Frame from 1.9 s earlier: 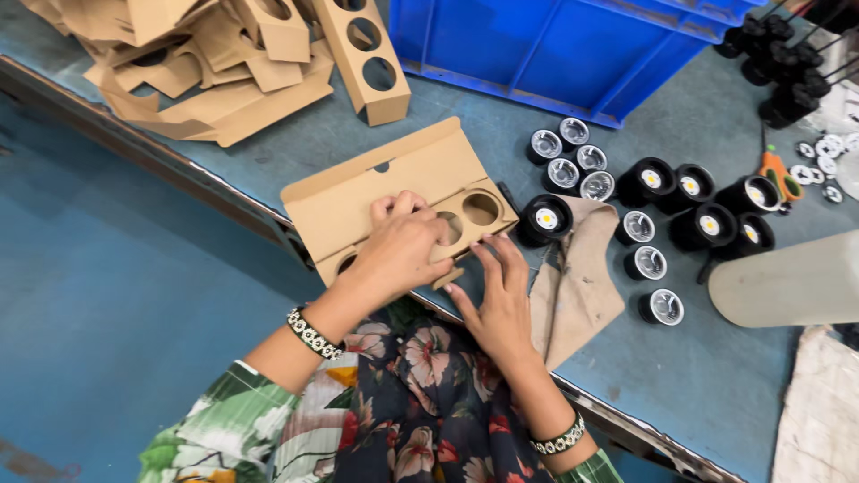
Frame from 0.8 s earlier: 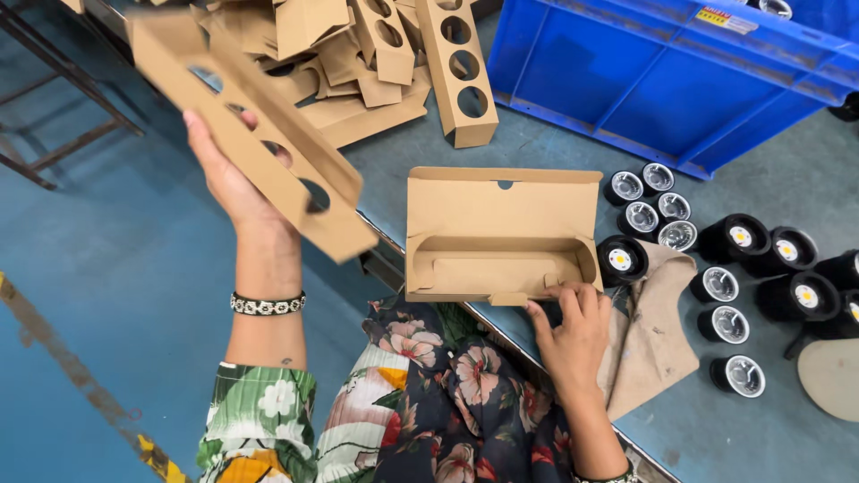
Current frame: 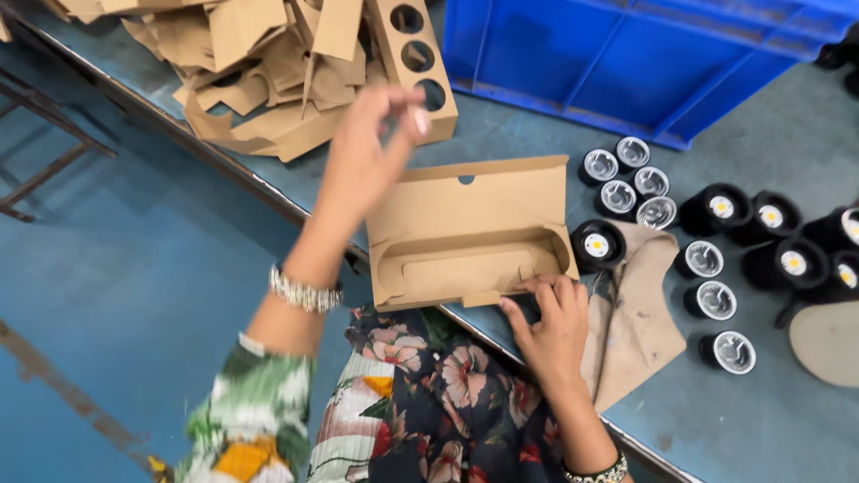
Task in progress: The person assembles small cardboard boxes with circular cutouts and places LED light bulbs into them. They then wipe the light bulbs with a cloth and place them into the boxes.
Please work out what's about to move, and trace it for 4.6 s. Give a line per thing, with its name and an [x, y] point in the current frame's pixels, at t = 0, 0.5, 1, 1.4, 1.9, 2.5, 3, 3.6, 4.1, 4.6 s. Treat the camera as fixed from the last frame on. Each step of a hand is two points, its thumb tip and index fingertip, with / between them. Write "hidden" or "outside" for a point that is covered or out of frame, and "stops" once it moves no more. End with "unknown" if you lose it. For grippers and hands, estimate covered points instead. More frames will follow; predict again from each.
brown cardboard box with hinged lid: [470, 241] [460, 249] [457, 256] [456, 266] [465, 277] [470, 307] [407, 249] [447, 288] [465, 260] [468, 268]
left hand: [419, 128]/[410, 101] [362, 272]/[356, 252] [355, 275]/[360, 256] [332, 277]/[344, 257] [342, 275]/[356, 258] [346, 275]/[354, 245] [433, 334]/[437, 285] [402, 308]/[435, 291] [452, 314]/[420, 250] [452, 291]/[445, 250]
right hand: [504, 302]/[523, 288] [513, 309]/[523, 303] [544, 299]/[562, 293] [591, 261]/[581, 280] [600, 320]/[624, 256] [603, 322]/[597, 293] [439, 360]/[456, 322] [505, 342]/[484, 315] [483, 304]/[489, 278] [479, 313]/[486, 278]

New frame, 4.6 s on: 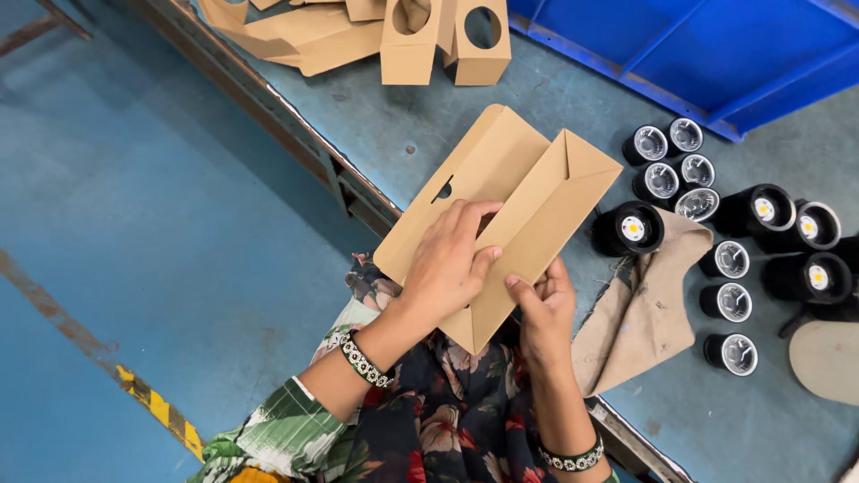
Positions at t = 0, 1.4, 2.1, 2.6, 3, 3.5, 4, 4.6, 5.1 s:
brown cardboard box with hinged lid: [510, 228] [499, 250] [509, 265] [532, 278] [547, 312] [573, 319] [550, 303] [522, 304] [541, 353]
left hand: [493, 250]/[493, 205] [514, 205]/[512, 166] [518, 214]/[525, 183] [505, 229]/[529, 207] [524, 244]/[549, 206] [574, 372]/[548, 231] [537, 301]/[549, 170] [496, 232]/[483, 236] [526, 307]/[548, 212]
right hand: [511, 277]/[522, 243] [507, 295]/[514, 265] [550, 303]/[542, 270] [569, 334]/[561, 310] [584, 329]/[587, 353] [594, 360]/[570, 368] [558, 380]/[530, 387] [558, 328]/[546, 286] [667, 332]/[641, 227]

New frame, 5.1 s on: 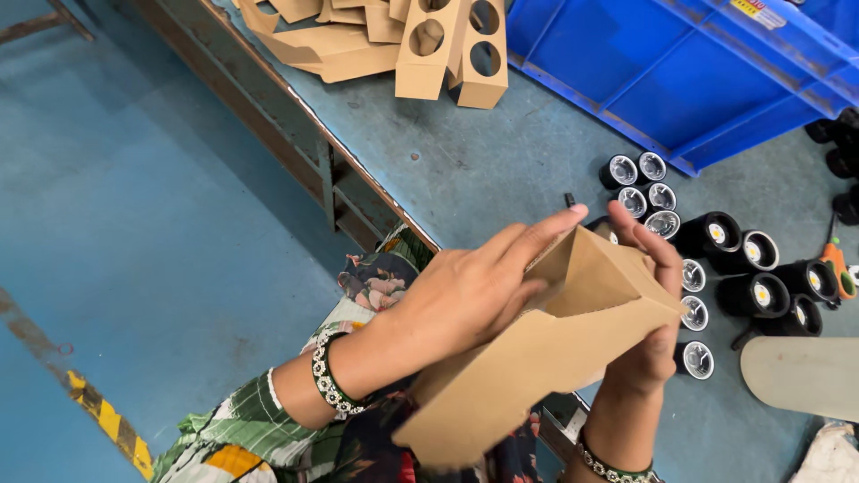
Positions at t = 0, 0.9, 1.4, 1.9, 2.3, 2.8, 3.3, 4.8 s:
brown cardboard box with hinged lid: [550, 335] [523, 372] [584, 350] [561, 329] [553, 290] [503, 280] [490, 293] outside
left hand: [541, 293]/[569, 207] [629, 308]/[623, 259] [460, 448]/[493, 374] [450, 432]/[480, 336] [436, 309]/[430, 263] [408, 269]/[414, 242] [408, 272]/[411, 247] outside
right hand: [659, 316]/[633, 235] [621, 383]/[637, 346] [673, 292]/[661, 277] [649, 284]/[649, 270] [653, 279]/[650, 266] [621, 286]/[606, 267] [601, 327]/[601, 295] [533, 270]/[529, 259]

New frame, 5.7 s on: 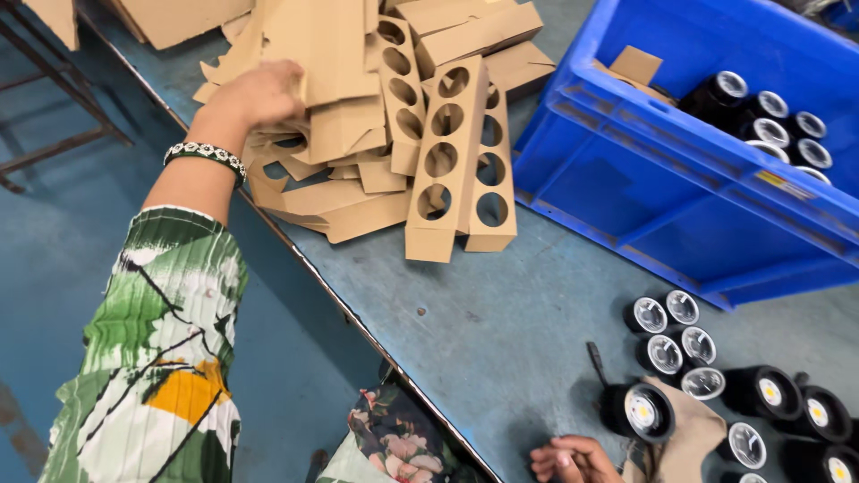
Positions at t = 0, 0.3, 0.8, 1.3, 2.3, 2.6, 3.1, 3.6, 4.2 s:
brown cardboard box with hinged lid: [311, 47] [315, 16] [336, 32] stops
cardboard insert with four round holes: [444, 148] [444, 148] [478, 156] [493, 161] [534, 393] [547, 406] [547, 395] [546, 395] outside
cardboard insert with four round holes: [493, 164] [493, 164] [493, 164] [493, 164] [542, 370] [558, 374] [535, 358] [534, 354] [521, 425]
left hand: [307, 107]/[300, 66] [350, 65]/[312, 24] [512, 201]/[461, 143] [485, 171]/[478, 171] [541, 434]/[534, 374] [530, 435]/[510, 358] [521, 434]/[485, 356] [492, 413]/[486, 388] outside/[504, 460]
right hand: [561, 451]/[558, 439] [551, 441]/[546, 430] [556, 444]/[549, 432] [553, 445]/[546, 433] [585, 437]/[577, 415] [597, 442]/[586, 421] [554, 447]/[576, 421] [542, 460]/[559, 435] outside/[634, 450]

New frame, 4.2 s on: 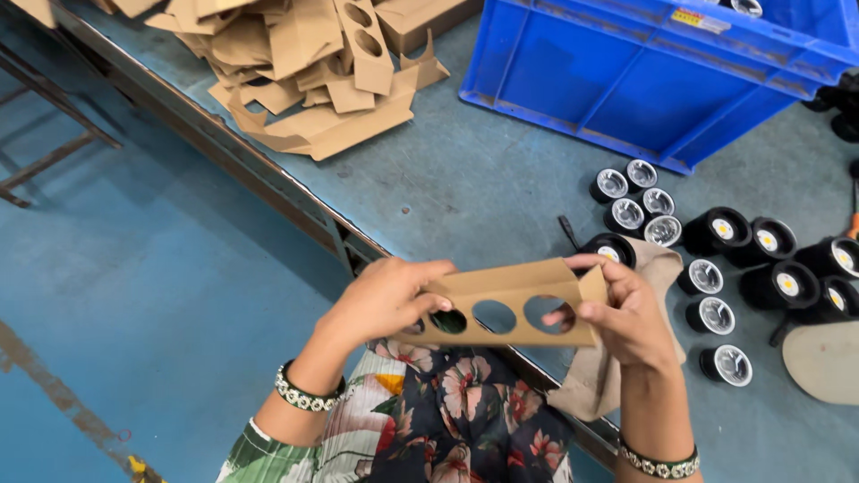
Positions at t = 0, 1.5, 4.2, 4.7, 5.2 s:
cardboard insert with four round holes: [497, 306] [481, 313] hidden hidden hidden
cardboard insert with four round holes: [499, 306] [446, 312] hidden hidden hidden
left hand: [448, 301]/[453, 283] [385, 327]/[390, 282] unknown
right hand: [579, 303]/[566, 264] [606, 297]/[599, 284] [554, 375]/[552, 365] [558, 347]/[559, 336] [566, 329]/[566, 315]

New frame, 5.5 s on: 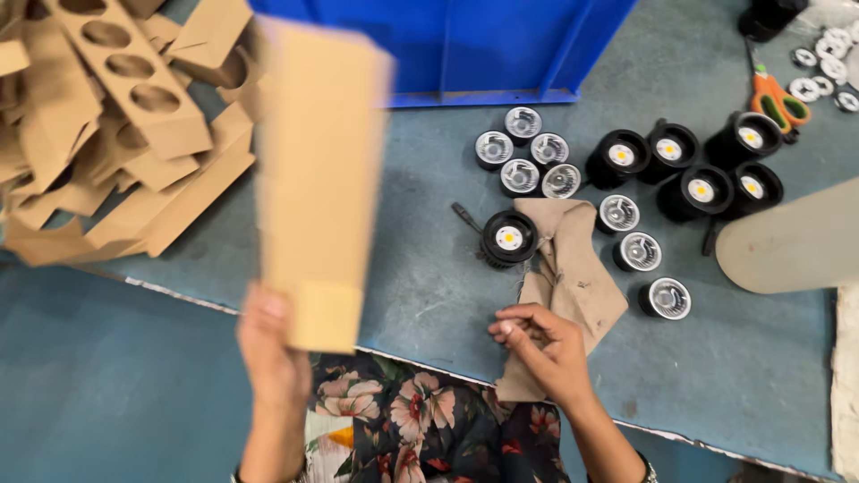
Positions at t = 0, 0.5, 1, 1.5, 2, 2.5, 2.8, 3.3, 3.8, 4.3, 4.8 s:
closed cardboard box with yellow label: [319, 188] [407, 276] [399, 298] [400, 291] [400, 295] [401, 295] [401, 291] [412, 303] [422, 302] [411, 299] [412, 305]
left hand: [267, 292]/[276, 267] [396, 394]/[357, 343] [408, 385]/[400, 331] [398, 361]/[389, 328] [399, 349]/[399, 330] [407, 337]/[385, 328] [400, 344]/[385, 346] [418, 356]/[391, 359] [416, 360]/[393, 355] [409, 344]/[393, 347] [407, 353]/[390, 354]
right hand: [509, 329]/[501, 317] [424, 332]/[445, 265] [409, 356]/[423, 262] [434, 358]/[424, 279] [423, 361]/[425, 282] [428, 337]/[434, 271] [409, 330]/[433, 256] [412, 333]/[423, 262] [519, 378]/[510, 378] [564, 392]/[568, 383] [559, 394]/[558, 385]

